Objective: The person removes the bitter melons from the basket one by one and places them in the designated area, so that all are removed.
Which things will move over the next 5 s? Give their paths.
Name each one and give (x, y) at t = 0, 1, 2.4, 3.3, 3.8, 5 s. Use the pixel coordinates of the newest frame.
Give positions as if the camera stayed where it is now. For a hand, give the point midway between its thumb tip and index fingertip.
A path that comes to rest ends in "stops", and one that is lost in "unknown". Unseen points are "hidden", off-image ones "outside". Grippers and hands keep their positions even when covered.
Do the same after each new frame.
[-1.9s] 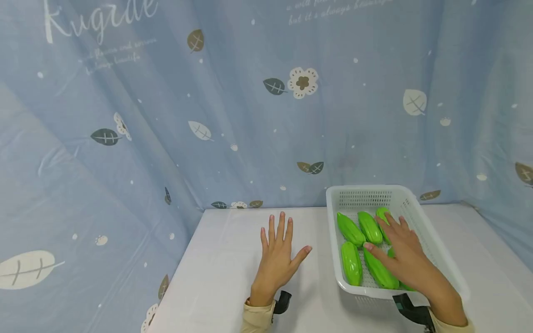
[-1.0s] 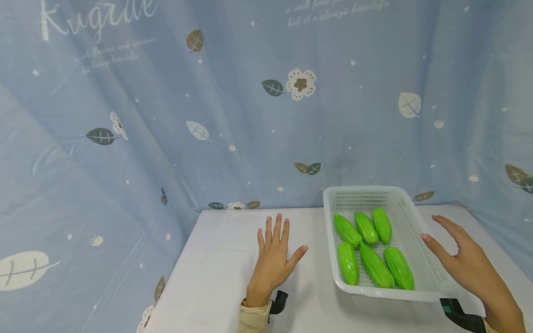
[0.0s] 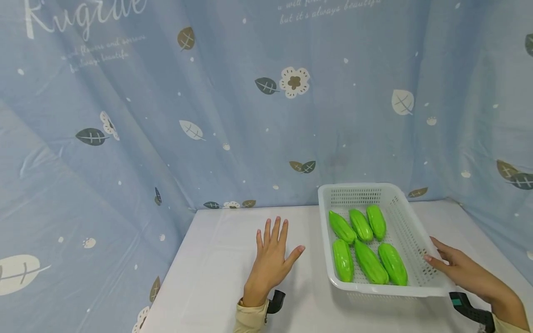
white plastic basket: (381, 240) (358, 235) stops
left hand: (293, 235) (293, 239) (298, 235) (314, 194) (324, 201) (328, 227)
right hand: (425, 245) (401, 237) (396, 241) stops

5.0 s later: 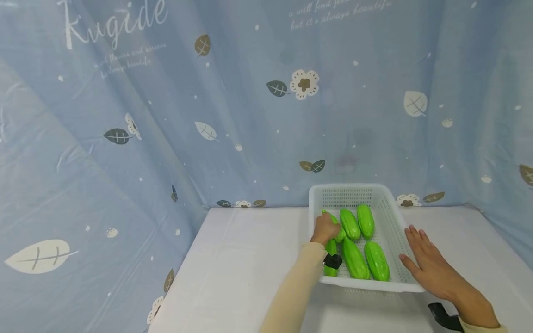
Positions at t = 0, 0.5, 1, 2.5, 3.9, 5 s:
green bitter melon: (335, 227) (336, 225) (338, 224) (341, 218) (311, 212) (293, 213)

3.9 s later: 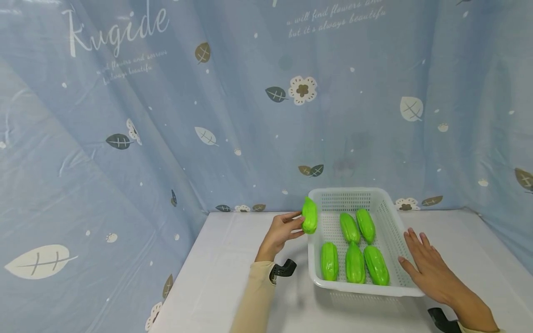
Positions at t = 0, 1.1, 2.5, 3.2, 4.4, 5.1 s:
green bitter melon: (310, 216) (292, 217) (288, 232) stops
left hand: (303, 217) (285, 219) (282, 235) (281, 238) (281, 239) (274, 235)

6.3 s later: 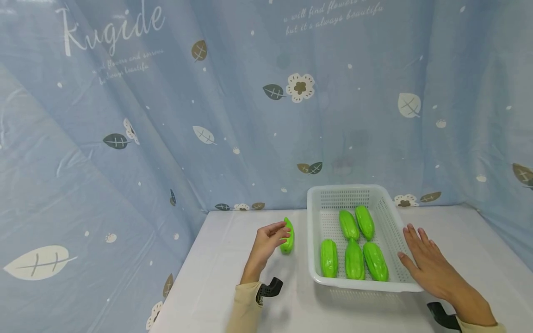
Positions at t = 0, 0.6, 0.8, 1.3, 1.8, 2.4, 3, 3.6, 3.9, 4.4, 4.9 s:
left hand: (285, 227) (305, 229) (317, 233) (334, 238) (347, 245) (354, 252) (355, 263) (356, 266) (356, 269) (354, 264) (354, 259)

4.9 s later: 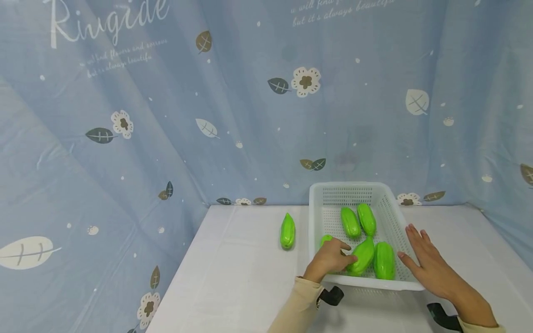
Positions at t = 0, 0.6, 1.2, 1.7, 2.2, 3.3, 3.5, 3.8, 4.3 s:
green bitter melon: (361, 256) (363, 251) (361, 243) (352, 238) (332, 235) (320, 238) (316, 236) (307, 233) (291, 224)
left hand: (355, 257) (358, 251) (355, 246) (345, 241) (324, 239) (310, 244) (306, 242) (297, 238) (282, 230)

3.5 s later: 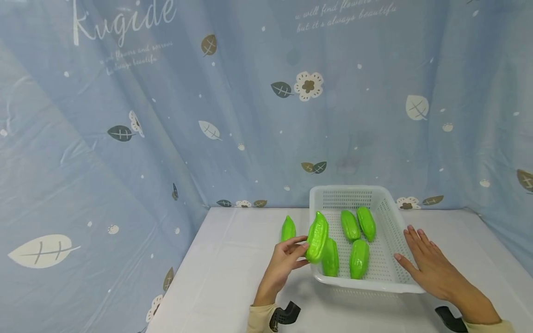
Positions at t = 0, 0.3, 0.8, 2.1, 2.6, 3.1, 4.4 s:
green bitter melon: (317, 238) (309, 234) (293, 226) (272, 228) (272, 231) stops
left hand: (307, 243) (299, 240) (284, 232) (264, 234) stops

